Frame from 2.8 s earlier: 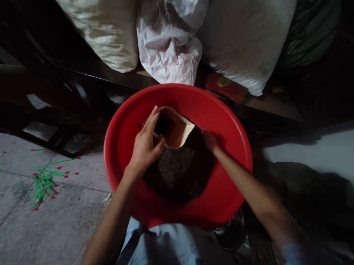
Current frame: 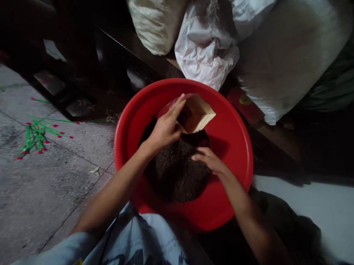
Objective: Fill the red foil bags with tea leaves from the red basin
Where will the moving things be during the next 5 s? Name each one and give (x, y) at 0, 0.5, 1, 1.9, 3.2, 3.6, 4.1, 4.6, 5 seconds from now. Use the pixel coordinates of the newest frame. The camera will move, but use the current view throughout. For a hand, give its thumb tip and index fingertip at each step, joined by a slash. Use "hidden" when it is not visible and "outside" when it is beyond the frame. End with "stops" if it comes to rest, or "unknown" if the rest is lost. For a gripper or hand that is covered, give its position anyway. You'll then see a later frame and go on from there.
red foil bag: (190, 114) (193, 119) (191, 114) (197, 116) (180, 116) (181, 113) (180, 122) (192, 121) (187, 115)
left hand: (177, 126)/(190, 99) (181, 132)/(194, 104) (180, 125)/(190, 100) (184, 125)/(195, 96) (152, 131)/(147, 118) (171, 175)/(181, 152) (178, 169)/(187, 162) (180, 131)/(195, 132) (183, 124)/(190, 119)
right hand: (192, 157)/(189, 156) (237, 108)/(232, 103) (185, 162)/(190, 156) (222, 136)/(218, 129) (199, 114)/(197, 108) (200, 108)/(197, 105) (201, 118)/(197, 113) (206, 125)/(202, 116) (210, 121)/(205, 119)

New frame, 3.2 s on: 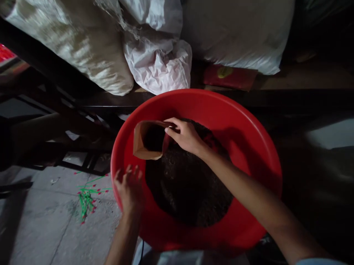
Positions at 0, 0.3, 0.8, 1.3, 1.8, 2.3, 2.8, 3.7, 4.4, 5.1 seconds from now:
red foil bag: (151, 140) (147, 139) (152, 146) (164, 138) (154, 137) (148, 143) (151, 136) (154, 138) (155, 138) (150, 135)
left hand: (136, 167)/(128, 157) (185, 193)/(186, 163) (179, 189)/(184, 177) (159, 153)/(174, 144) (155, 147)/(160, 138) (135, 156)/(145, 151) (138, 149)/(140, 142) (146, 147)/(134, 135) (147, 147)/(135, 135) (135, 149)/(137, 140)
right hand: (167, 128)/(163, 124) (162, 124)/(159, 122) (171, 130)/(165, 128) (179, 133)/(170, 128) (195, 119)/(191, 118) (175, 147)/(172, 143) (178, 169)/(182, 168) (196, 131)/(197, 126) (181, 190)/(174, 176) (188, 108)/(185, 113)

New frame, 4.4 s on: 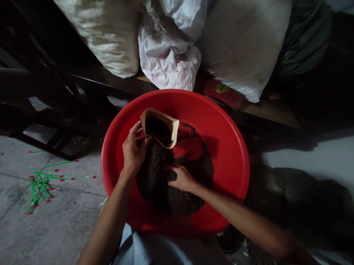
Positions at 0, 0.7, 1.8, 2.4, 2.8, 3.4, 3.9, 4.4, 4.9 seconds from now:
red foil bag: (160, 129) (157, 125) (156, 124) (154, 120) (154, 122) (151, 122) (154, 123) (153, 124) (156, 128)
left hand: (150, 136)/(142, 122) (137, 135)/(144, 127) (141, 132)/(146, 129) (142, 128)/(146, 126) (141, 130)/(144, 128) (139, 134)/(146, 132) (139, 133)/(144, 131) (138, 133)/(143, 131) (140, 134)/(146, 132)
right hand: (167, 183)/(163, 169) (197, 110)/(191, 113) (169, 186)/(164, 176) (195, 160)/(195, 158) (166, 191)/(166, 174) (180, 131)/(182, 120) (173, 205)/(166, 188) (189, 128)/(188, 119) (174, 131)/(173, 125)

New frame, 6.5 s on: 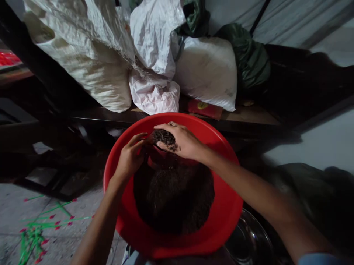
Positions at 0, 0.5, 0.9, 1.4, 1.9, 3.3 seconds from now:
red foil bag: (159, 152) (164, 152) (165, 155) (160, 155) (155, 162) (155, 159)
left hand: (146, 146)/(153, 143) (149, 147)/(150, 146) (144, 154)/(147, 157) (151, 155)/(155, 156) (145, 159)/(152, 162) (146, 158)/(153, 158)
right hand: (162, 140)/(157, 127) (177, 146)/(177, 148) (186, 145)/(185, 151) (166, 153)/(165, 154) (160, 160)/(160, 160) (161, 158)/(160, 159)

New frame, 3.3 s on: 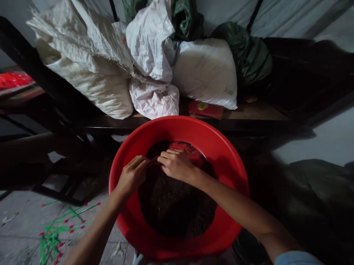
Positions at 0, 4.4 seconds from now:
left hand: (146, 163)/(153, 163) (77, 250)/(75, 237)

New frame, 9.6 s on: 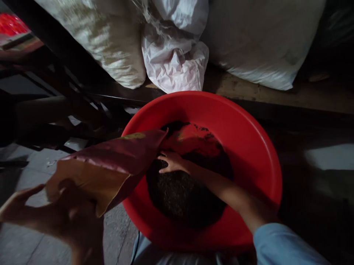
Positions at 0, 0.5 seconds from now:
right hand: (159, 172)/(155, 160) (187, 190)/(183, 181)

